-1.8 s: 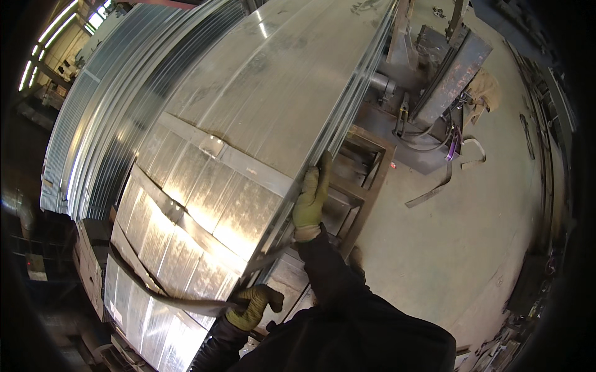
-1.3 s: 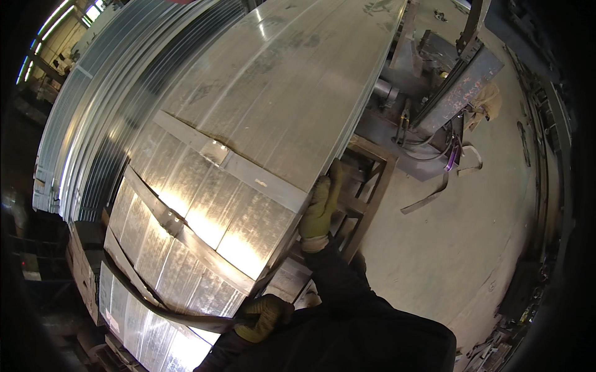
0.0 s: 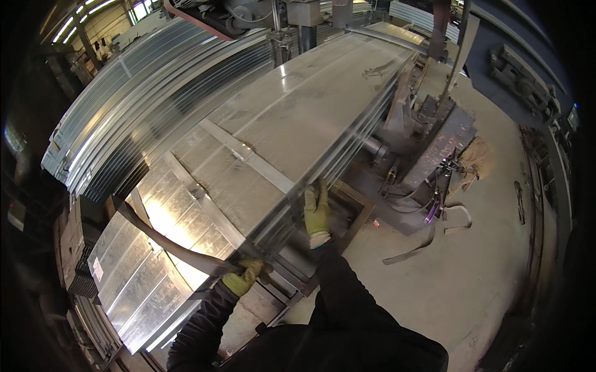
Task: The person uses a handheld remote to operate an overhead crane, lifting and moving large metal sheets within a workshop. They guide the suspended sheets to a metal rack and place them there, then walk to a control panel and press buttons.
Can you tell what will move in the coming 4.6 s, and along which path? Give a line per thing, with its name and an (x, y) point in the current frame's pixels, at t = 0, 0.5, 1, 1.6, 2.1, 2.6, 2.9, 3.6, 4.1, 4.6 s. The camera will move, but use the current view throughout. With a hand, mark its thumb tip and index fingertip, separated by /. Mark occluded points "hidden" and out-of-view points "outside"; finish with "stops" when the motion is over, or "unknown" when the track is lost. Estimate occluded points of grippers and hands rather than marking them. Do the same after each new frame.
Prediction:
dark webbing strap: (165, 243) (175, 249) (166, 296) (201, 307) (201, 307) (201, 307) (201, 307) (201, 307) hidden hidden
left hand: (260, 266)/(265, 270) (244, 271)/(245, 271) (200, 306)/(197, 297) (291, 299)/(266, 293) (382, 296)/(373, 298) (482, 225)/(476, 223) (490, 225)/(482, 225) (485, 211)/(483, 212) (491, 169)/(487, 172) (491, 154)/(489, 158)
right hand: (309, 190)/(321, 181) (373, 255)/(373, 254) (406, 325)/(404, 329) (441, 327)/(436, 329) (477, 309)/(473, 308) (480, 325)/(477, 328) (486, 310)/(484, 313) (524, 219)/(522, 221) (519, 207)/(518, 209) (507, 135)/(507, 136)

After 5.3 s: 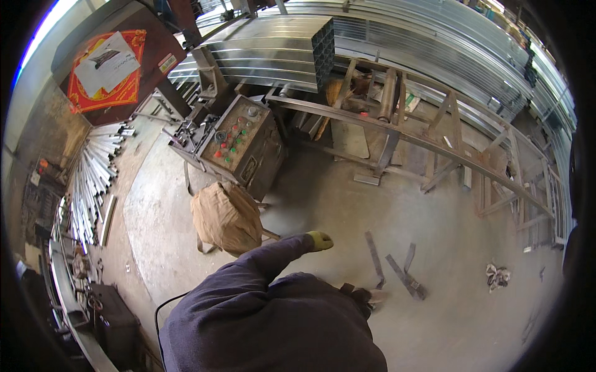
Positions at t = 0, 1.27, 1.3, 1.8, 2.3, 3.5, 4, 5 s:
purple strap tensioner tool: (542, 272) (542, 272) (542, 272) (542, 272) (542, 272) hidden hidden (527, 258)
left hand: (331, 244)/(328, 244) (474, 242)/(470, 243) (486, 242)/(481, 243) (487, 250)/(483, 251) (509, 253)/(504, 253) (541, 249)/(539, 249) (552, 265)/(549, 264) (531, 268)/(534, 260)
right hand: (371, 335)/(367, 337) (429, 353)/(425, 355) (424, 354)/(420, 356) (500, 329)/(499, 328) (542, 293)/(540, 295) unknown

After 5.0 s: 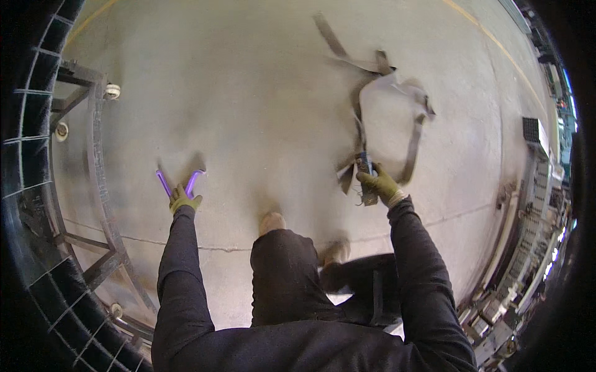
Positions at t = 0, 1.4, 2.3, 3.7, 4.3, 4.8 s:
blue crane remote control: (366, 177) outside outside outside outside outside
purple strap tensioner tool: (182, 185) outside outside hidden outside outside
long grey webbing strap: (377, 88) outside outside hidden outside outside
left hand: (201, 199)/(176, 182) outside outside unknown

